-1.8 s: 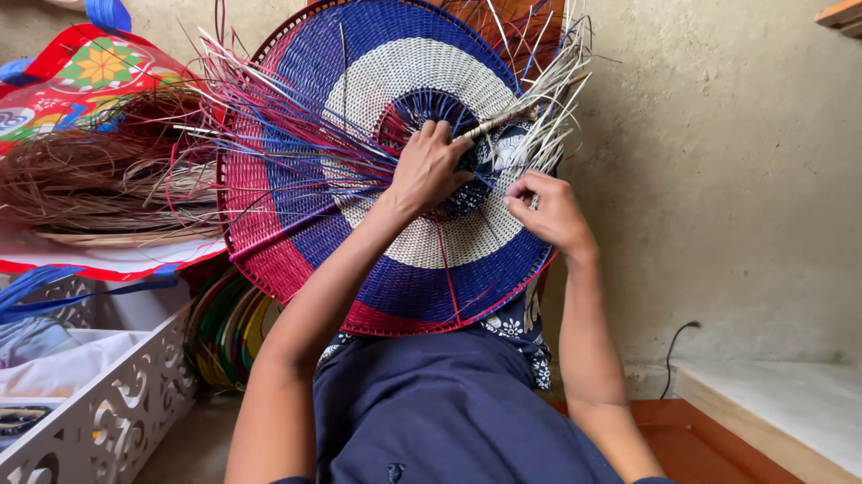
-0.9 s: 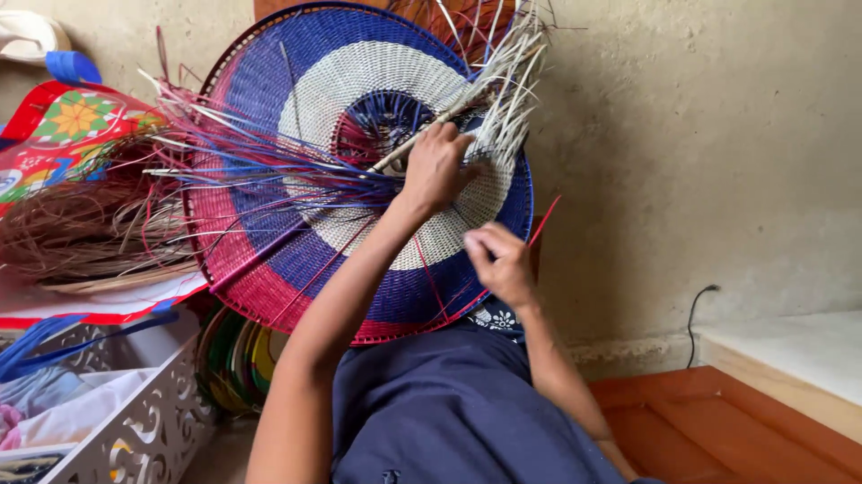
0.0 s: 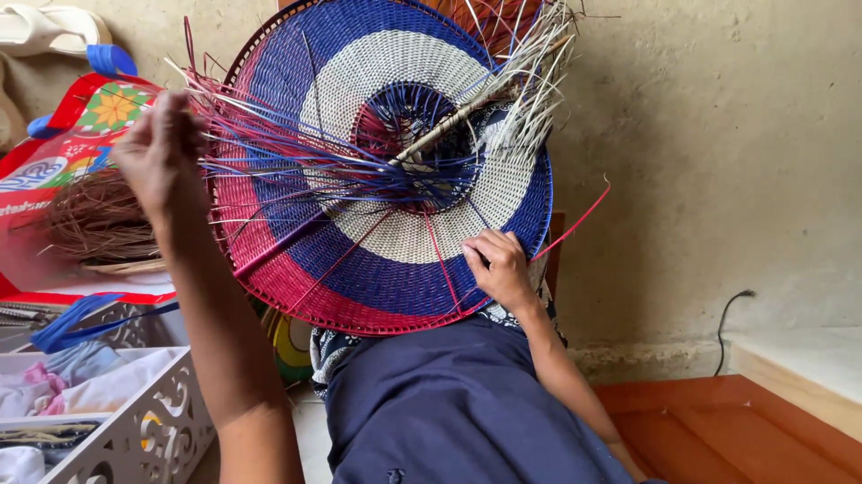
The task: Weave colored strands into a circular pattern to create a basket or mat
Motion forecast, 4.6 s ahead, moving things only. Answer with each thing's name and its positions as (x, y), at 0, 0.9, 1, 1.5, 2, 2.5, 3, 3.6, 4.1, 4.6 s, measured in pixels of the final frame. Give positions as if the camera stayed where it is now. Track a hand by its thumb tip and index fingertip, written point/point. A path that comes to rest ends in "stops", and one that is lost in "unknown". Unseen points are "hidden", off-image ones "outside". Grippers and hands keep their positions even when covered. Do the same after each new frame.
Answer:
round red, blue and cream woven mat with loose strands: (391, 159) (398, 157) (402, 148) (420, 139) (397, 138) (393, 162) (386, 162) (384, 167) stops
left hand: (170, 95)/(186, 97) (442, 156)/(428, 149) (447, 156)/(435, 146) (464, 169)/(458, 147) (444, 159)/(441, 137) (445, 145)/(445, 132) (466, 166)/(457, 160) (430, 167)/(426, 169) stops
right hand: (463, 245)/(462, 248) (542, 193)/(536, 200) (631, 183)/(619, 176) (482, 154)/(476, 148) (625, 121)/(626, 118) (610, 196)/(598, 197) (478, 231)/(478, 229) (488, 200)/(487, 199) (467, 152)/(477, 156) (491, 203)/(496, 208)

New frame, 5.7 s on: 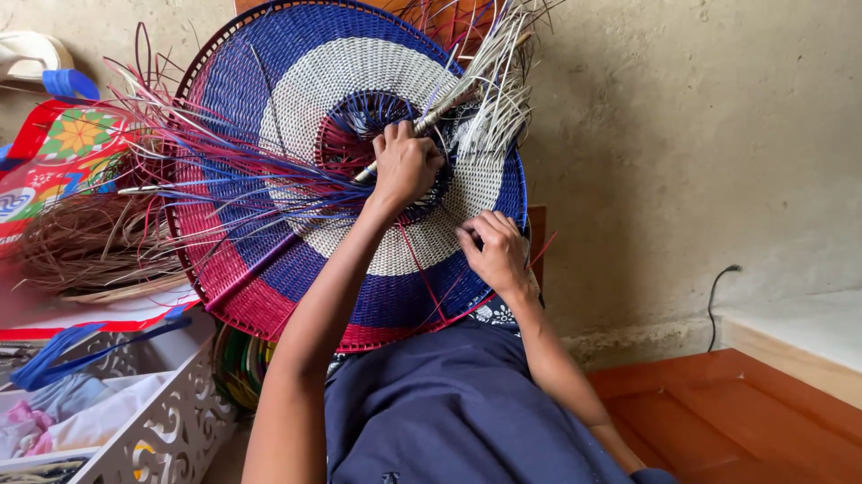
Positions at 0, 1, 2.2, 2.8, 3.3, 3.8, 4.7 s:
round red, blue and cream woven mat with loose strands: (353, 171) (347, 176) (346, 174) (344, 173) (345, 170) (342, 171) (371, 177)
left hand: (440, 165)/(432, 160) (364, 183)/(356, 186) (346, 204)/(335, 203) (292, 208)/(285, 213) (190, 228)/(179, 235) (166, 259)/(159, 268) (236, 277)/(231, 281)
right hand: (454, 230)/(464, 232) (456, 228)/(463, 233) (456, 225)/(463, 233) (454, 224)/(463, 231) (456, 223)/(464, 233) (456, 222)/(464, 233) (325, 243)/(329, 233)

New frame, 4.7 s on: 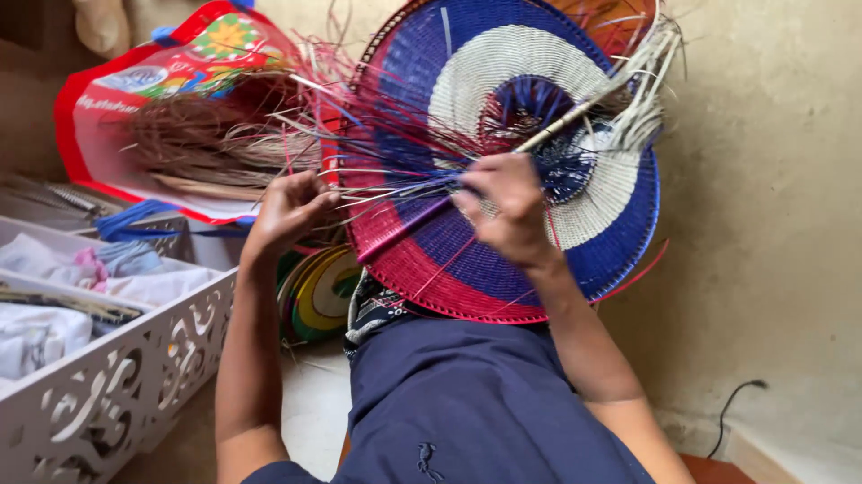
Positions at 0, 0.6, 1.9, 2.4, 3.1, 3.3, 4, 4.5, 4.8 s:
round red, blue and cream woven mat with loose strands: (505, 151) (493, 153) (497, 153) (484, 151) (484, 151) (484, 150) (491, 149) stops
left hand: (342, 202)/(336, 204) (331, 199)/(329, 196) (322, 195)/(324, 196) (325, 190)/(312, 170) (346, 203)/(332, 187) (347, 200)/(335, 205) (356, 191)/(354, 193) (349, 187)/(357, 182) (336, 183)/(343, 187)
right hand: (453, 192)/(461, 183) (369, 225)/(372, 204) (349, 196)/(350, 192) (350, 189)/(351, 187) (370, 186)/(379, 188) (372, 182)/(379, 185) (378, 183)/(386, 185) (365, 186)/(373, 187) (346, 191)/(348, 180)

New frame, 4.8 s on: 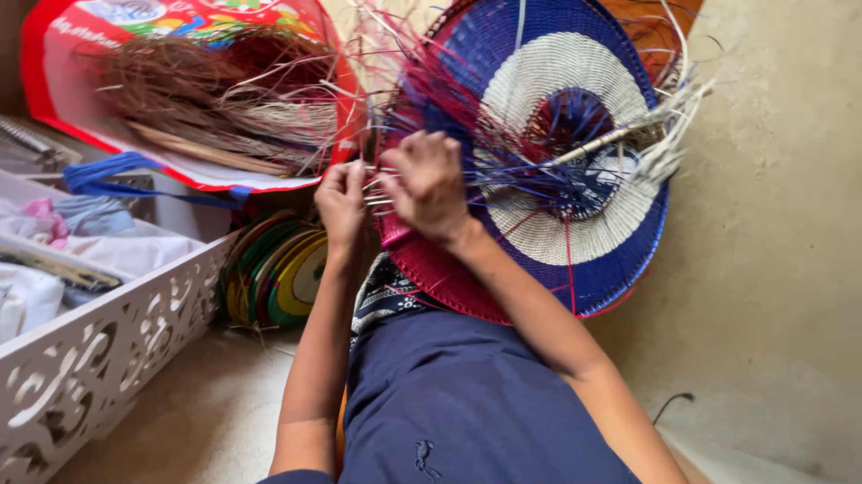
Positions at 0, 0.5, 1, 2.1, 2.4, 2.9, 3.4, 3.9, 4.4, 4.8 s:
round red, blue and cream woven mat with loose strands: (532, 153) (538, 148) (550, 121) (604, 118) (594, 121) (599, 118) (560, 140) (585, 89) (578, 111) (563, 143)
left hand: (359, 163)/(365, 168) (353, 168)/(361, 172) (359, 175)/(365, 179) (493, 240)/(485, 242) (485, 241)/(481, 238) (479, 239)/(478, 235) (447, 236)/(444, 234) (437, 245)/(433, 251) (445, 254)/(446, 257) (445, 251)/(439, 258)
right hand: (381, 174)/(386, 162) (393, 221)/(401, 210) (415, 219)/(424, 187) (507, 252)/(503, 236) (496, 248)/(500, 233) (515, 245)/(516, 241) (675, 220)/(688, 219) (729, 172)/(718, 167) (731, 171)/(726, 162) (707, 124)/(730, 103)

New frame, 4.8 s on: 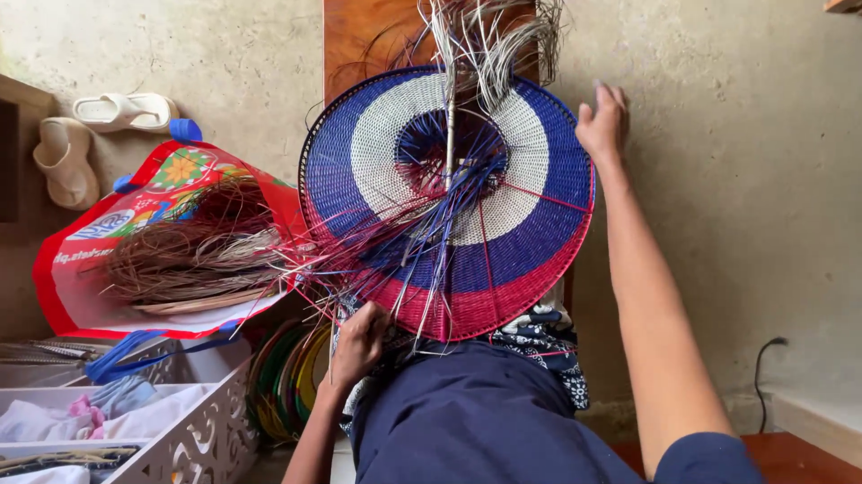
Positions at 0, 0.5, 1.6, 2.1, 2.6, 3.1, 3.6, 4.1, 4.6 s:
left hand: (386, 318)/(384, 326) (389, 313)/(389, 319) (391, 308)/(388, 313) (390, 304)/(388, 307) (387, 299)/(385, 299) (398, 301)/(398, 295) (394, 288)/(394, 287) stops
right hand: (586, 104)/(595, 80) (556, 118)/(545, 97) (392, 321)/(402, 316) (401, 348)/(410, 343) (395, 304)/(388, 303) (389, 291)/(389, 296) (402, 284)/(402, 269) (410, 301)/(410, 283) (388, 283)/(383, 285)

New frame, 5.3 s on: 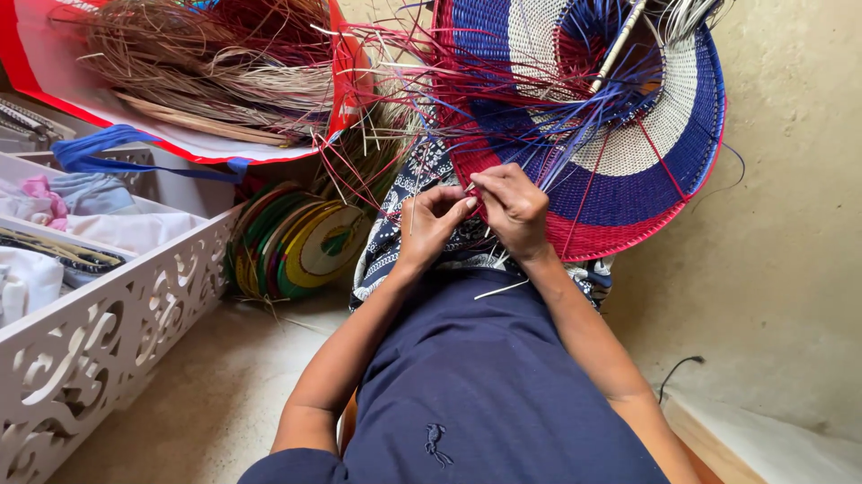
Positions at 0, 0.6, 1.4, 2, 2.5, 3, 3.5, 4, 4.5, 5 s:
right hand: (480, 183)/(471, 178) (471, 182)/(471, 182) (468, 186)/(465, 182) (474, 179)/(471, 177) (472, 183)/(472, 181) (472, 177)/(469, 176) (469, 191)/(468, 188) (460, 194)/(466, 179) (458, 193)/(471, 172) (469, 179)/(467, 167)

